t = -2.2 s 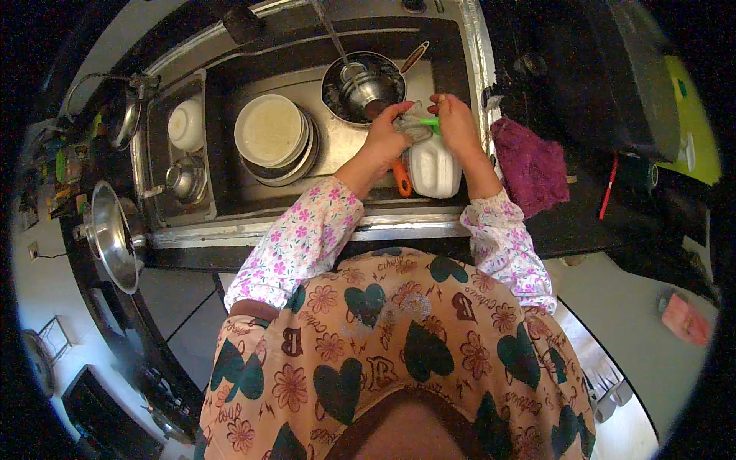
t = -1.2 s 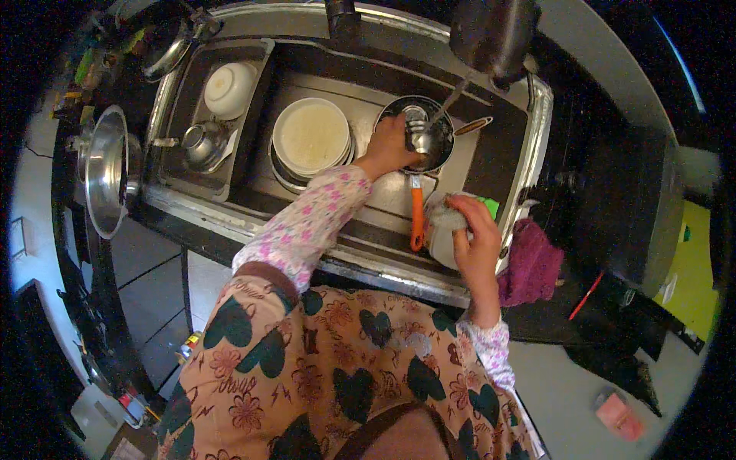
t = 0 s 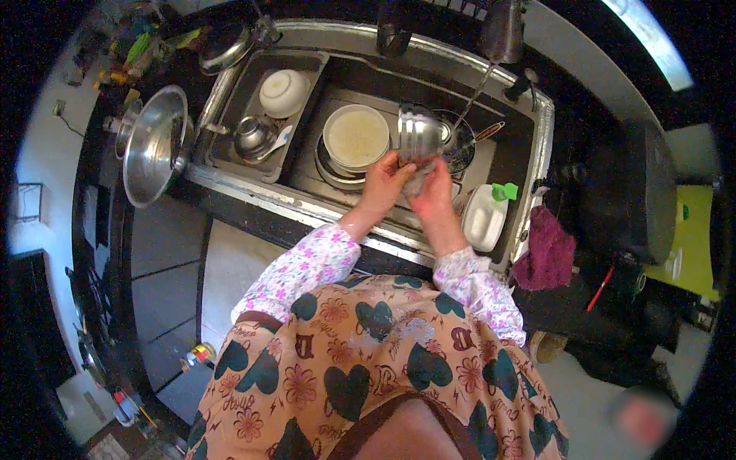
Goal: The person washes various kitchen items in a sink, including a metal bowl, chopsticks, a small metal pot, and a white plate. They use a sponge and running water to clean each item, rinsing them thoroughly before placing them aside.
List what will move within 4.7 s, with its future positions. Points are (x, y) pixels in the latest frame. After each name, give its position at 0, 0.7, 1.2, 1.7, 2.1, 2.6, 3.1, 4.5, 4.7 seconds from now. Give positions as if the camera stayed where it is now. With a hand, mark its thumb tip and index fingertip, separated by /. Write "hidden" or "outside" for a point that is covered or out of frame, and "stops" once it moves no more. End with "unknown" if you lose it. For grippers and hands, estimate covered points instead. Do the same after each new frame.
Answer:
grey-green dish scrubbing cloth: (419, 178) (433, 180) (462, 162) (451, 146) (437, 160) (430, 193) hidden hidden (428, 182)
ribbed steel bowl: (421, 131) (430, 152) (436, 168) (440, 164) (422, 179) (435, 163) (416, 192) (427, 192) (427, 192)
small ribbed steel bowl: (444, 121) (444, 121) (444, 121) (444, 121) (444, 121) (444, 121) (434, 130) (451, 153) (451, 142)
left hand: (411, 166)/(414, 157) (418, 183)/(427, 172) (422, 160)/(421, 148) (416, 171)/(415, 142) (420, 172)/(416, 146) (420, 161)/(414, 134) (438, 123)/(425, 112) (427, 180)/(432, 169) (429, 171)/(431, 160)
right hand: (435, 153)/(418, 143) (463, 158)/(441, 151) (446, 166)/(453, 165) (443, 153)/(453, 140) (436, 166)/(437, 155) (432, 174)/(435, 172) (431, 191)/(432, 188) (463, 145)/(445, 135) (470, 151)/(452, 139)

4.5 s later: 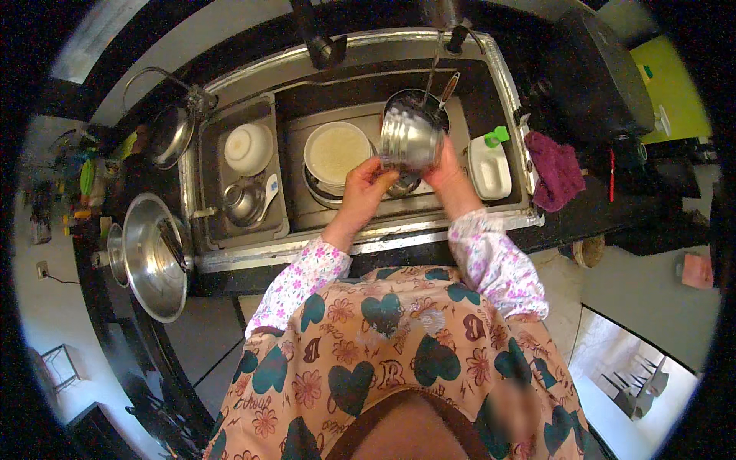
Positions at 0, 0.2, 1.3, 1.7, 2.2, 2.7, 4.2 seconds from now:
grey-green dish scrubbing cloth: hidden (407, 175) (394, 135) (414, 171) (426, 148) (423, 146) (415, 162)
small ribbed steel bowl: (411, 139) (410, 129) (387, 180) (399, 153) (412, 150) (385, 157) (393, 155)
left hand: (397, 174)/(400, 161) (399, 164)/(399, 153) (376, 178)/(382, 154) (393, 165)/(384, 132) (399, 162)/(397, 130) (371, 148)/(366, 132) (376, 160)/(373, 137)
right hand: (430, 127)/(409, 122) (439, 131)/(419, 124) (394, 153)/(393, 123) (405, 160)/(408, 152) (407, 152)/(419, 140) (424, 165)/(426, 139) (404, 167)/(403, 162)

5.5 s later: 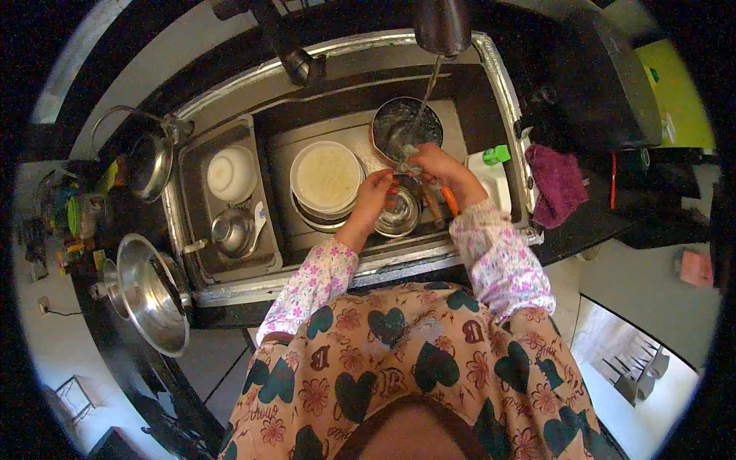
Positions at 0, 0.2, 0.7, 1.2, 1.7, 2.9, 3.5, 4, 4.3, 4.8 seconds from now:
grey-green dish scrubbing cloth: (409, 158) (414, 164) (418, 135) (422, 124) (402, 170) (403, 184) (425, 190) (420, 200) stops
steel ladle: (425, 187) (409, 171) (409, 183) (393, 178) (402, 179) (396, 190) (369, 222) stops
large white ceramic bowl: (325, 175) (325, 175) (325, 175) (325, 175) (325, 175) (325, 175) (325, 175) (325, 175) (328, 170) (318, 161)
left hand: (390, 176)/(396, 175) (401, 176)/(418, 188) (391, 199)/(383, 209) (384, 194)/(383, 214) (398, 189)/(392, 211) (394, 193)/(393, 212) (366, 233)/(361, 235) (346, 208)/(334, 208) (307, 184)/(293, 176) (300, 166)/(304, 144)
right hand: (410, 162)/(411, 165) (408, 160)/(405, 160) (421, 130)/(418, 125) (424, 123)/(421, 113) (412, 141)/(398, 144) (399, 176)/(394, 186) (420, 194)/(428, 186) stops

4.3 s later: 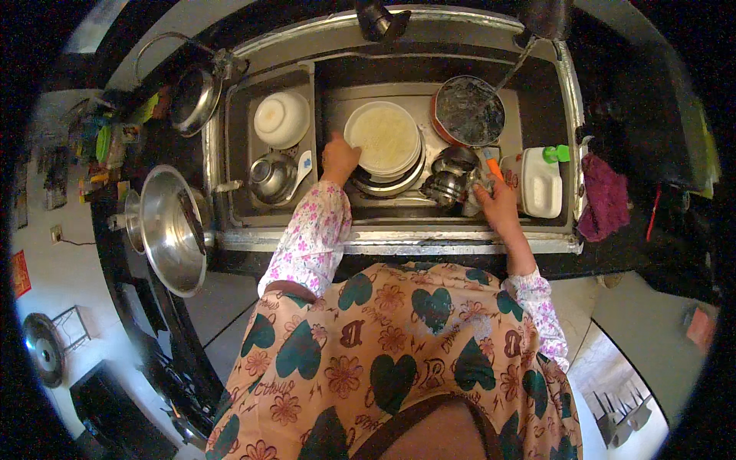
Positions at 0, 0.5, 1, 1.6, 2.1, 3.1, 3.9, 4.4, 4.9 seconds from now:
grey-green dish scrubbing cloth: (476, 191) (475, 187) (388, 136) (416, 150) (434, 161) (426, 125) (454, 135) (446, 125) (417, 177)
large white ceramic bowl: (382, 136) (378, 120) (393, 150) (443, 148) (432, 135) (430, 157) (437, 149) (431, 156) (418, 127)
left hand: (354, 147)/(341, 137) (356, 125)/(365, 103) (371, 138)/(368, 120) (408, 126)/(408, 114) (418, 123)/(411, 99) (425, 137)/(423, 105) (430, 125)/(426, 105) (441, 142)/(439, 114) (398, 117)/(388, 99)
right hand: (476, 186)/(486, 174) (472, 182)/(481, 172) (411, 150)/(406, 127) (412, 137)/(418, 129) (438, 153)/(436, 145) (447, 132)/(443, 113) (461, 131)/(461, 119) (457, 135)/(458, 117) (421, 174)/(413, 175)

